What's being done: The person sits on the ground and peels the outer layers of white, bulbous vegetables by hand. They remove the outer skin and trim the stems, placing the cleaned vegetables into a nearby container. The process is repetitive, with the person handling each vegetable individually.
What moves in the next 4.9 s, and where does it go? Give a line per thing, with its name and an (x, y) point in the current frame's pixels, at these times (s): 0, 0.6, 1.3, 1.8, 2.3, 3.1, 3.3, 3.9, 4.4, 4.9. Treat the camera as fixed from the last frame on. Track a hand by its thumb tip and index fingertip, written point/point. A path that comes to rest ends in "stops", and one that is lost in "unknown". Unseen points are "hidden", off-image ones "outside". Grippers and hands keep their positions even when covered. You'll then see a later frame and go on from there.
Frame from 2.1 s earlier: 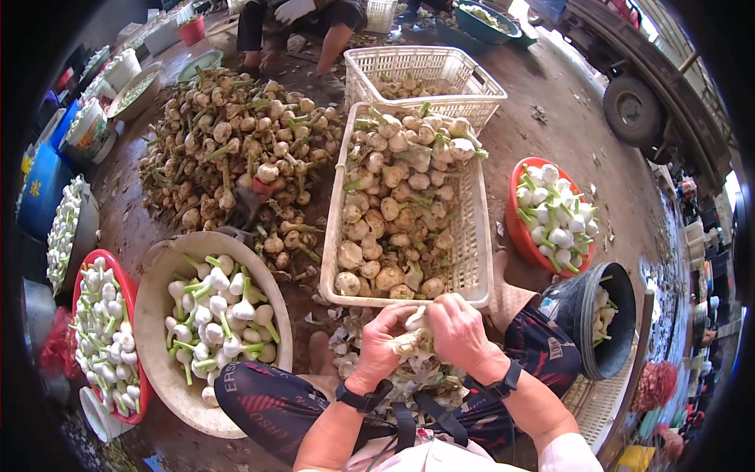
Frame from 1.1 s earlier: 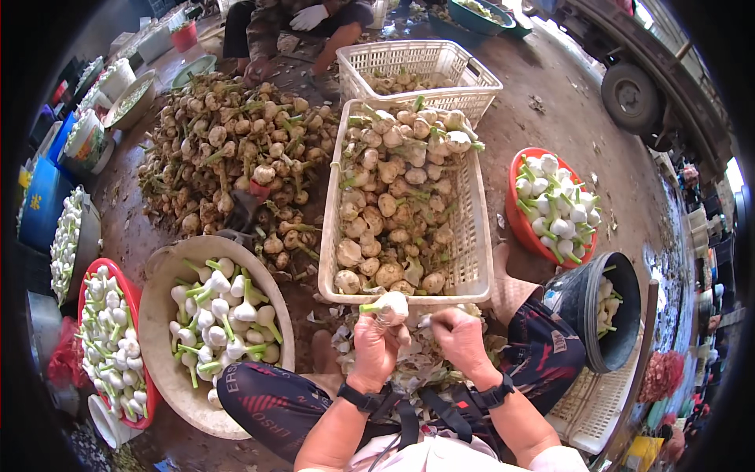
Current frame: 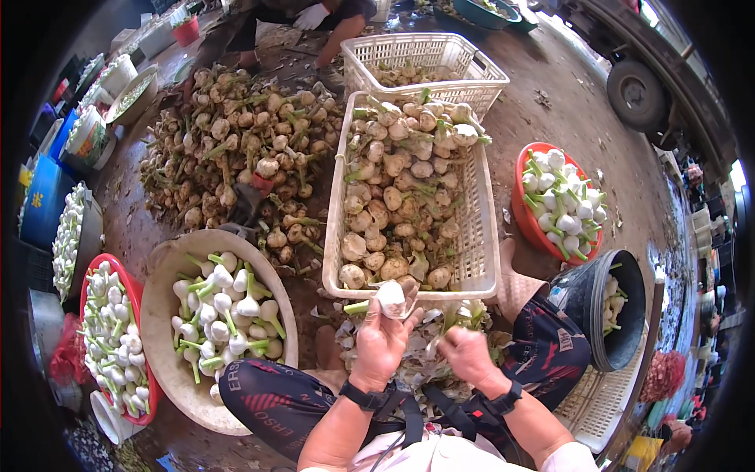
garlic bulb with green stem: (390, 299) (410, 304) (411, 302) (400, 305) (601, 283) hidden hidden hidden hidden hidden
garlic bulb with green stem: hidden hidden hidden hidden hidden hidden (416, 208) (427, 322) (435, 318) (471, 292)
left hand: (371, 299)/(391, 281) (399, 303)/(404, 288) (416, 306)/(399, 286) (382, 302)/(402, 294) (405, 312)/(409, 299) (408, 307)/(413, 299) (408, 307)/(412, 297) (403, 309)/(406, 298) (401, 323)/(399, 298) (407, 326)/(407, 310)
right hand: (440, 338)/(445, 337) (466, 286)/(464, 287) (423, 311)/(429, 313) (443, 338)/(443, 326) (596, 292)/(604, 275) (398, 220)/(415, 199) (406, 216)/(418, 197) (433, 336)/(429, 311) (448, 304)/(430, 307) (488, 272)/(475, 274)

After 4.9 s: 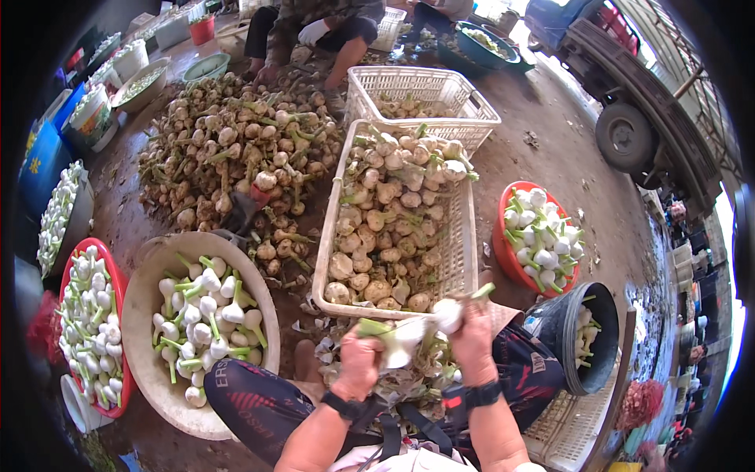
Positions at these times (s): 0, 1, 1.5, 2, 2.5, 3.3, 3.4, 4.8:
garlic bulb with green stem: (448, 314) (493, 318) (417, 333) (415, 332) (354, 310) hidden hidden hidden
garlic bulb with green stem: hidden hidden hidden hidden hidden (391, 246) (395, 235) (400, 332)
left hand: (387, 342)/(388, 327) (401, 352)/(390, 358) (419, 349)/(415, 317) (414, 351)/(408, 314) (342, 317)/(356, 302) (372, 317)/(378, 310) (374, 314)/(379, 305) (379, 330)/(378, 314)
right hand: (465, 297)/(452, 298) (518, 295)/(481, 287) (469, 322)/(441, 317) (436, 331)/(428, 319) (417, 363)/(409, 360) (387, 265)/(387, 255) (391, 247)/(396, 230) (399, 351)/(411, 317)

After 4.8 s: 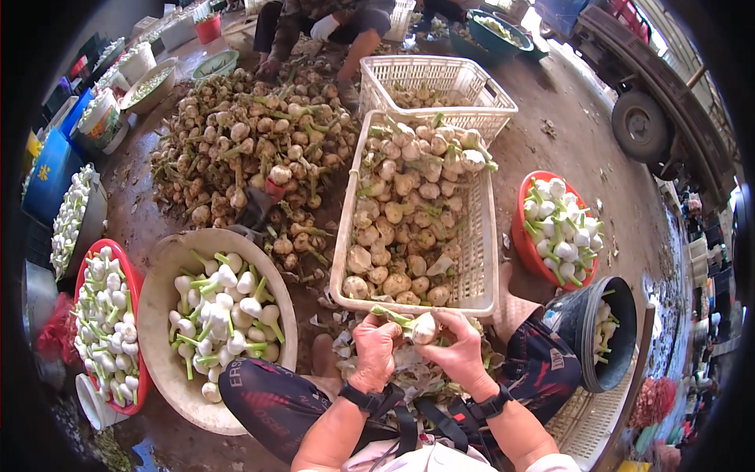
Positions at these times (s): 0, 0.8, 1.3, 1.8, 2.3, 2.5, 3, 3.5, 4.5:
garlic bulb with green stem: (422, 328) (435, 333) (462, 335) (428, 343) (436, 338) (435, 343) (405, 347) (410, 350) (185, 327)
left hand: (400, 326)/(400, 309) (402, 339)/(402, 327) (434, 374)/(431, 348) (438, 350)/(434, 330) (427, 347)/(438, 327) (430, 342)/(443, 328) (385, 313)/(426, 327) (388, 312)/(424, 331) (369, 306)/(386, 302)
right hand: (421, 347)/(433, 313) (447, 344)/(447, 313) (479, 343)/(483, 315) (452, 352)/(454, 342) (456, 325)/(451, 328) (448, 332)/(443, 330) (478, 313)/(470, 325) (423, 337)/(424, 339) (399, 289)/(413, 280)

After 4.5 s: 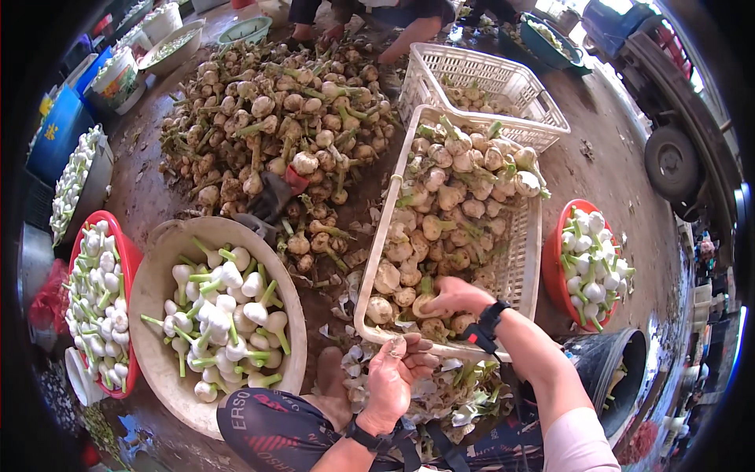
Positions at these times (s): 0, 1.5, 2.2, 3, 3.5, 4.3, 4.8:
large garlic bulb with green stem: (426, 306) (531, 379) (462, 379) (450, 361) (452, 376) hidden hidden
left hand: (398, 342)/(416, 337) (447, 390)/(452, 379) (464, 392)/(457, 363) (421, 370)/(444, 345) (429, 357)/(444, 370) (455, 371)/(459, 361) (450, 369)/(454, 358)
right hand: (426, 313)/(440, 301) (528, 401)/(542, 350) (482, 384)/(484, 370) (468, 383)/(470, 383) (448, 386)/(452, 349) (493, 235)/(492, 209) (496, 237)/(499, 215)

